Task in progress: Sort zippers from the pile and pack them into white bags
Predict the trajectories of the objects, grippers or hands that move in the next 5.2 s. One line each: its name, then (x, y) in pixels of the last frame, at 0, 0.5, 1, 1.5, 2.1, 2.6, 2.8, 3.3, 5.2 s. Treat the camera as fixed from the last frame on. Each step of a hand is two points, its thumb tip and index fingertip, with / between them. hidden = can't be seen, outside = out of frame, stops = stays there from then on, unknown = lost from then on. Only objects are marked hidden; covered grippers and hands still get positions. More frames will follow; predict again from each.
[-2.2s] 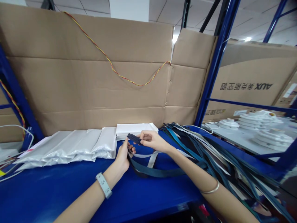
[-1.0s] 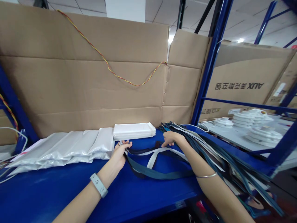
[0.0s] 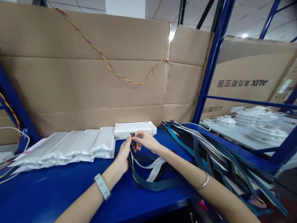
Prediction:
bunch of assorted zippers: (154, 173) (157, 168) (156, 167) (155, 171) (155, 169) (156, 168) (157, 168) (155, 169) (158, 137)
bright blue zipper: (175, 136) (176, 136) (176, 136) (142, 155) (148, 157) (149, 158) (149, 158) (147, 159) (153, 126)
dark teal zipper: (157, 186) (159, 180) (159, 176) (158, 180) (158, 179) (159, 179) (159, 179) (159, 180) (158, 141)
left hand: (133, 136)/(135, 144) (125, 135)/(126, 140) (128, 134)/(124, 139) (127, 134)/(128, 140) (122, 131)/(124, 141) (124, 133)/(126, 142) (125, 133)/(127, 141) (124, 134)/(128, 138) unknown
right hand: (132, 140)/(135, 141) (160, 129)/(160, 129) (171, 128)/(171, 129) (135, 153)/(135, 152) (161, 130)/(162, 131) (171, 134)/(173, 131) (172, 133)/(173, 131) (147, 132)/(146, 131) (207, 167)/(217, 175)

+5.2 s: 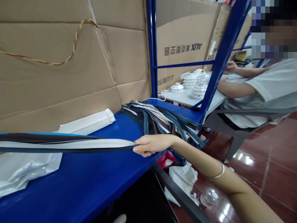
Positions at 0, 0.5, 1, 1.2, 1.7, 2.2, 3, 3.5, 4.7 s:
bunch of assorted zippers: (60, 144) (8, 188) (21, 217) (22, 221) hidden outside outside outside outside
dark brown zipper: hidden (12, 177) (64, 189) (69, 188) (58, 170) (46, 150) hidden hidden (101, 139)
bright blue zipper: (42, 134) (8, 172) (43, 193) (48, 191) (75, 177) hidden hidden hidden (72, 146)
dark teal zipper: (60, 151) (26, 192) (51, 219) (62, 216) (50, 193) (37, 168) hidden hidden hidden
right hand: (134, 150)/(145, 153) (115, 158)/(116, 156) (145, 131)/(139, 132) (147, 128)/(143, 129) outside/(7, 184) (91, 146)/(101, 148) (76, 150)/(76, 145) (61, 151)/(66, 150) (66, 156)/(69, 156)

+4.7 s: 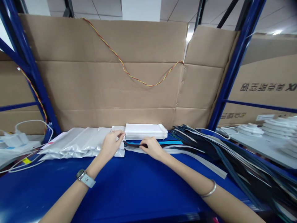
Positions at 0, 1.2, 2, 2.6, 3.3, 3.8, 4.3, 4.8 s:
dark brown zipper: (165, 146) (163, 144) (120, 133) (120, 139) (143, 147) (143, 174) stops
bright blue zipper: (162, 143) (162, 143) (162, 143) (162, 143) (162, 143) (162, 143) (155, 144) (148, 141)
left hand: (125, 136)/(126, 137) (135, 142)/(134, 150) (82, 123)/(76, 124) (140, 150)/(139, 155) (92, 150)/(87, 155) (114, 146)/(107, 151) (122, 139)/(122, 142) (128, 137)/(130, 134)
right hand: (141, 146)/(140, 147) (136, 147)/(138, 152) (160, 136)/(161, 140) (144, 149)/(144, 144) (193, 143)/(188, 139) (165, 146)/(164, 147) (136, 145)/(136, 146) (142, 138)/(144, 142)

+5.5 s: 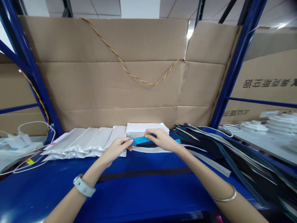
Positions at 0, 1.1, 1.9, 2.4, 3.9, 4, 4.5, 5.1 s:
bright blue zipper: (146, 140) (129, 134) (120, 137) (122, 138) (149, 165) (143, 172) (140, 173) (140, 173)
right hand: (147, 136)/(147, 141) (162, 136)/(161, 137) (142, 146)/(142, 141) (143, 148)/(140, 143) (189, 154)/(184, 153) (184, 158)/(180, 157) (172, 148)/(171, 150) (143, 143)/(143, 145)

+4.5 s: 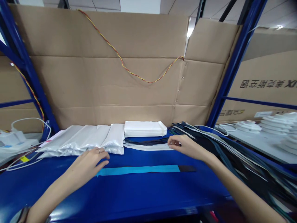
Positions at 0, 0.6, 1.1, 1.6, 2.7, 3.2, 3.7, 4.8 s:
navy zipper: hidden (172, 142) (162, 138) (162, 142) (166, 142) (137, 129) (109, 128) (111, 134)
left hand: (108, 159)/(110, 161) (126, 136)/(127, 138) (129, 134)/(135, 138) (127, 133)/(127, 136) (131, 136)/(129, 144) (90, 118)/(91, 121) (54, 123)/(54, 129) (136, 145)/(134, 151)
right hand: (169, 146)/(168, 148) (140, 141)/(141, 142) (146, 131)/(146, 132) (142, 140)/(142, 139) (133, 141)/(134, 148) (151, 133)/(152, 135) (160, 132)/(160, 135) (140, 146)/(141, 143)

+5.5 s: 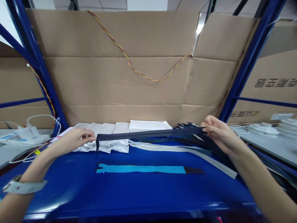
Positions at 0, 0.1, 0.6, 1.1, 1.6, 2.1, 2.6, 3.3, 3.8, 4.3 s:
navy zipper: (151, 134) (150, 138) (148, 168) stops
dark teal zipper: (174, 143) (174, 143) (174, 143) (175, 142) (168, 136) (175, 143) (148, 132) (123, 135) (123, 132) (124, 131)
left hand: (97, 140)/(92, 143) (91, 142)/(87, 147) (91, 151)/(82, 157) (130, 133)/(133, 133) (133, 131)/(134, 138) (138, 137)/(138, 143) (120, 124)/(119, 128) (116, 127)/(118, 127) (144, 144)/(143, 145) (143, 145)/(142, 146)
right hand: (203, 129)/(211, 126) (210, 134)/(219, 131) (203, 149)/(202, 146) (151, 139)/(150, 141) (153, 133)/(153, 135) (141, 144)/(141, 146) (155, 134)/(153, 136) (155, 139)/(154, 140) (146, 141)/(143, 139) (147, 144)/(140, 134)

